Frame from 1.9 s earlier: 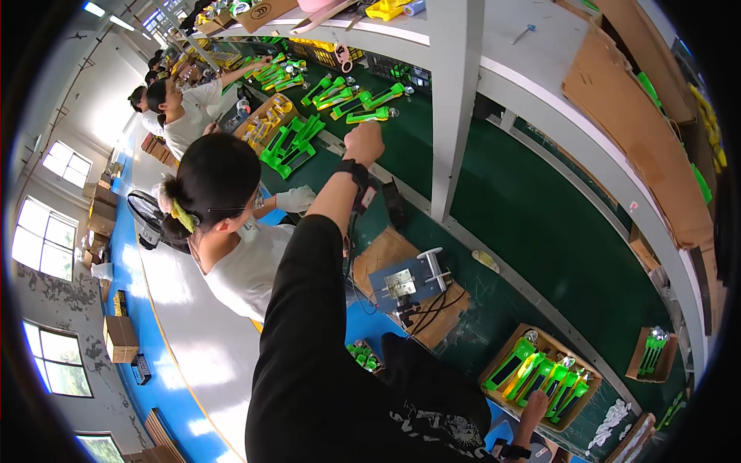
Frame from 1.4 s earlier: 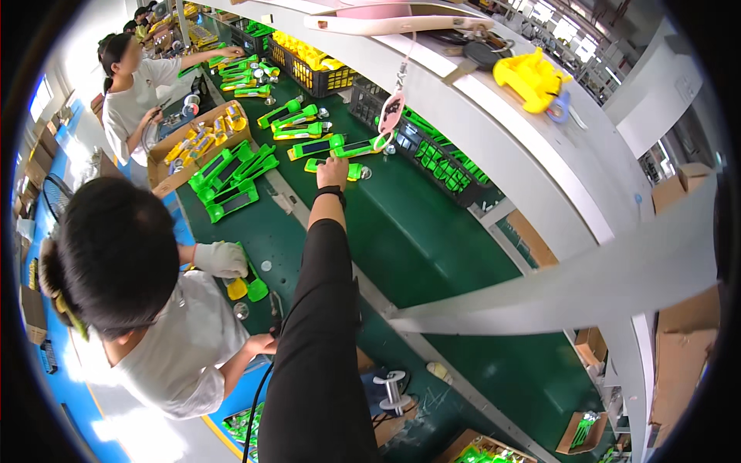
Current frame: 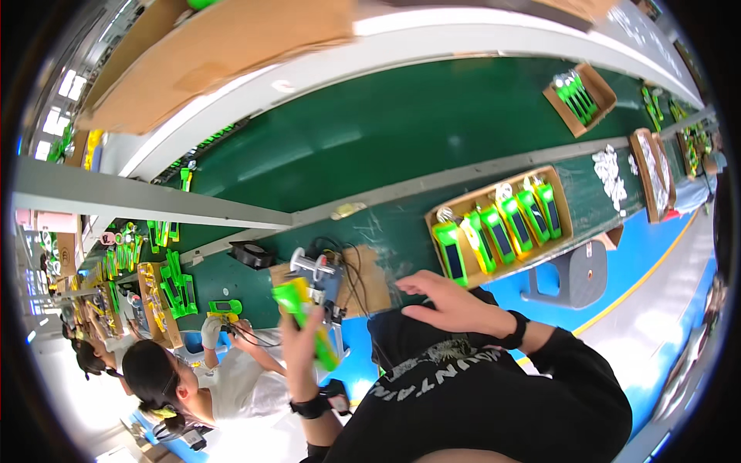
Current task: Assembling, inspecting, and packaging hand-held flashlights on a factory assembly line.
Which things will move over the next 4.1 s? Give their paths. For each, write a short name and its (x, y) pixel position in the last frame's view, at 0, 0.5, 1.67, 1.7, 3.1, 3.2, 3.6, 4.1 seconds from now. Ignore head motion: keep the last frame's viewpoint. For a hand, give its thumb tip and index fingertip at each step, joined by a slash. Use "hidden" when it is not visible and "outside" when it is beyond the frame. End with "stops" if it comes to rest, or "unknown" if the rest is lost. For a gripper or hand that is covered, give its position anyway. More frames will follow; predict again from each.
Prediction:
green and yellow flashlight: (306, 324) (514, 248) (475, 249) (478, 247) hidden hidden hidden hidden
green and yellow flashlight: hidden hidden hidden hidden (181, 213) (183, 208) (188, 208) (187, 170)
left hand: (317, 307)/(310, 301) (489, 267)/(472, 249) (456, 291)/(448, 275) (458, 293)/(450, 277) (180, 218)/(177, 221) (184, 214)/(178, 220) (195, 214)/(186, 218) (197, 177)/(189, 183)
right hand: (411, 311)/(404, 282) (506, 262)/(508, 233) (467, 255)/(471, 230) (472, 258)/(476, 234) (210, 205)/(212, 170) (209, 207)/(215, 171) (201, 213)/(211, 173) (203, 215)/(217, 174)

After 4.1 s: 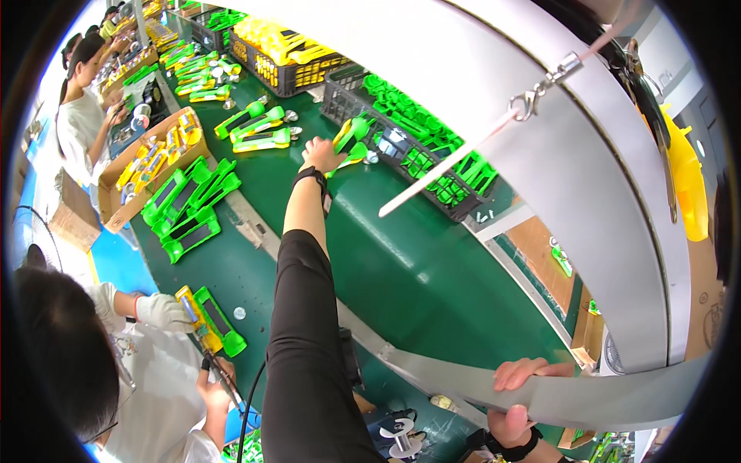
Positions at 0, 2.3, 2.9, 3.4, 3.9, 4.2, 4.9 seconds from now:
green and yellow flashlight: (344, 138) (432, 462) (449, 420) (459, 421) (455, 433) stops
green and yellow flashlight: (347, 160) (442, 456) (430, 409) (439, 405) (421, 417) stops
left hand: (343, 160)/(326, 147) outside outside/(478, 462) outside outside outside/(428, 457) outside
right hand: (514, 412)/(545, 371) outside outside outside outside outside outside

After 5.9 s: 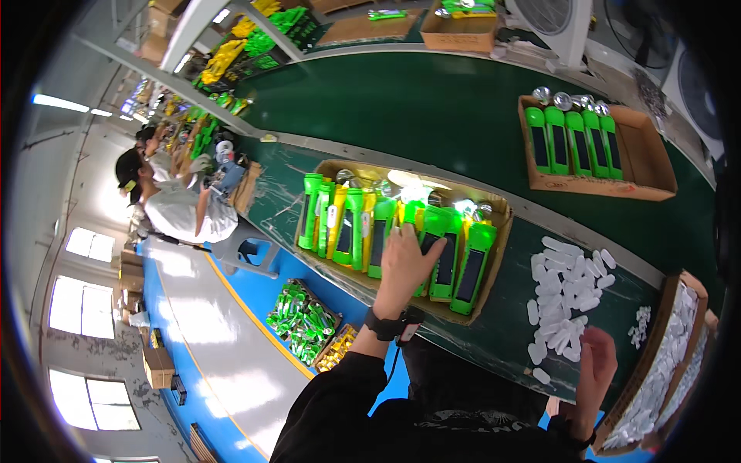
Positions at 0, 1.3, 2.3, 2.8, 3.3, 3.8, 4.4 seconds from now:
green and yellow flashlight: (428, 248) (477, 294) (499, 283) (495, 263) (536, 289) (532, 292) (497, 296)
left hand: (441, 244)/(412, 236) (518, 310)/(534, 311) (549, 329)/(562, 312) (537, 315)/(553, 301) (553, 321)/(566, 303) (545, 322)/(557, 302) (536, 349)/(537, 313)
right hand: (587, 349)/(591, 334) (551, 393)/(568, 375) (556, 368)/(576, 344) (554, 356)/(570, 335) (572, 355)/(585, 334) (564, 362)/(572, 341) (603, 292)/(607, 277)

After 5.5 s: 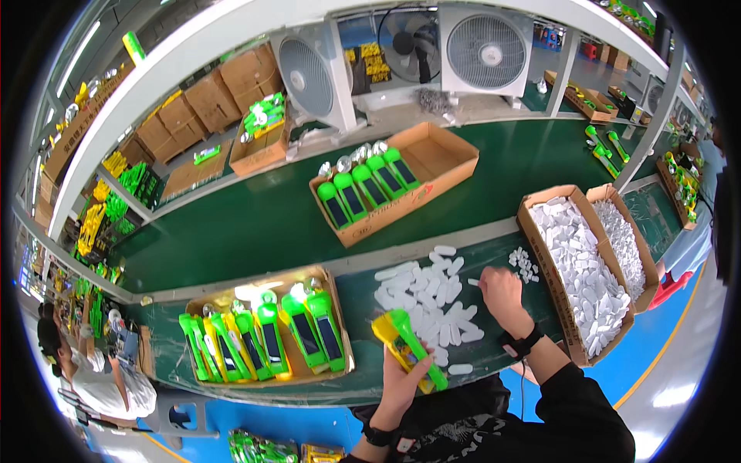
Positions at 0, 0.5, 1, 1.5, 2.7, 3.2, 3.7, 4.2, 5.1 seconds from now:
green and yellow flashlight: (410, 350) (414, 315) (418, 318) (410, 315) (403, 319) (401, 314) (404, 314) (413, 320) (456, 363)
white oval plastic piece: (475, 282) (411, 327) (407, 336) (369, 332) (413, 328) (399, 328) (393, 320) (391, 319) (444, 369)
left hand: (429, 359)/(410, 338) (448, 328)/(413, 308) (443, 331)/(423, 310) (438, 334)/(414, 311) (433, 327)/(396, 310) (436, 324)/(398, 309) (427, 321)/(406, 304) (397, 316)/(411, 304) (457, 377)/(456, 339)
right hand: (485, 282)/(489, 282) (423, 335)/(427, 329) (426, 340)/(428, 337) (417, 341)/(408, 336) (418, 331)/(420, 324) (404, 334)/(407, 327) (437, 347)/(438, 311) (432, 357)/(437, 327) (467, 345)/(450, 333)

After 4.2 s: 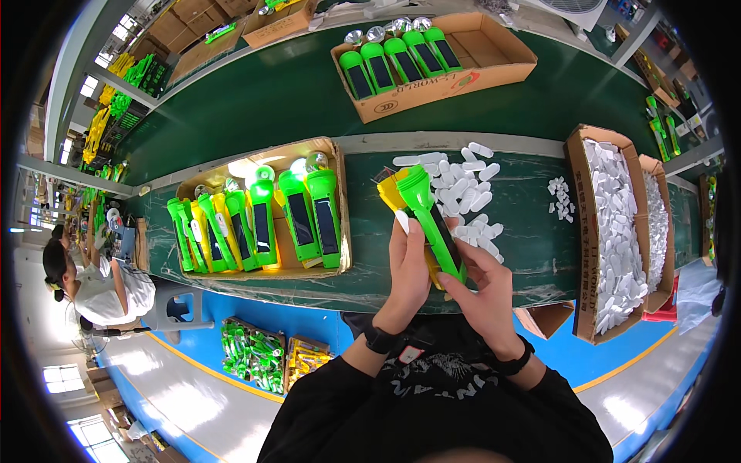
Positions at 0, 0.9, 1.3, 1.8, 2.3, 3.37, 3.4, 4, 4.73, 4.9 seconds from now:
green and yellow flashlight: (428, 227) (468, 296) (435, 295) (447, 283) (443, 252) (449, 248) (449, 248) (447, 245) (469, 48) (467, 55)
white oval plastic piece: (403, 221) (454, 299) (425, 282) (461, 272) (426, 255) (433, 253) (433, 253) (454, 228) hidden hidden
small white switch button: hidden hidden hidden (554, 196) (460, 261) (459, 243) (459, 243) (429, 225) hidden hidden
left hand: (411, 218)/(430, 207) (465, 312)/(474, 263) (428, 282)/(452, 266) (453, 298)/(448, 253) (463, 280)/(432, 233) (461, 280)/(441, 235) (461, 280)/(441, 235) (433, 254)/(403, 212) (310, 218)/(290, 230) (317, 217)/(295, 224)
right hand: (442, 278)/(455, 243) (490, 278)/(470, 254) (539, 225)/(549, 212) (549, 208)/(553, 203) (460, 265)/(466, 255) (459, 243)/(458, 209) (459, 244)/(457, 210) (472, 260)/(447, 218) (468, 49)/(465, 37) (465, 59)/(465, 46)

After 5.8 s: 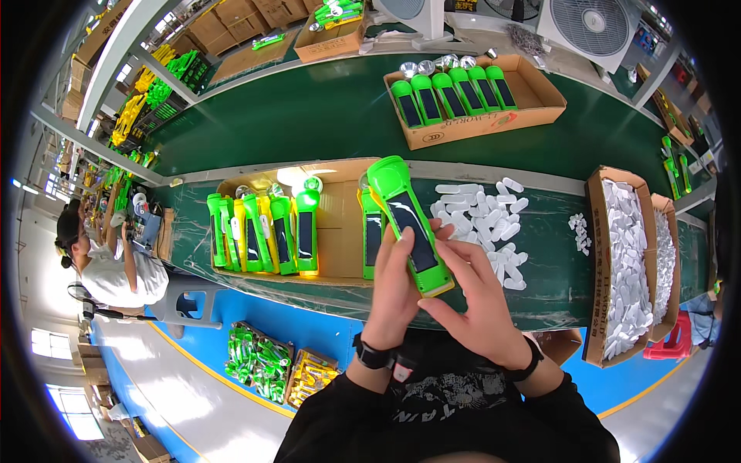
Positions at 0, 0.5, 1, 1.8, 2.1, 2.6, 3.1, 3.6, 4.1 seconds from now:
green and yellow flashlight: (409, 228) (433, 232) (433, 235) (438, 237) (442, 239) (436, 240) (435, 243) (440, 239) (446, 241)
white oval plastic piece: hidden hidden (464, 296) (544, 286) (548, 280) (546, 283) (545, 289) (543, 292) (492, 300)
left hand: (404, 229)/(416, 214) (420, 236)/(437, 219) (418, 238)/(437, 218) (434, 240)/(445, 223) (436, 242)/(449, 226) (429, 244)/(443, 227) (429, 245)/(440, 228) (440, 246)/(445, 225) (451, 252)/(450, 225)
right hand: (432, 298)/(444, 249) (462, 279)/(472, 249) (466, 287)/(471, 278) (547, 284)/(549, 278) (551, 289)/(560, 276) (550, 297)/(549, 283) (546, 300)/(549, 282) (563, 300)/(545, 283) (485, 306)/(501, 281)

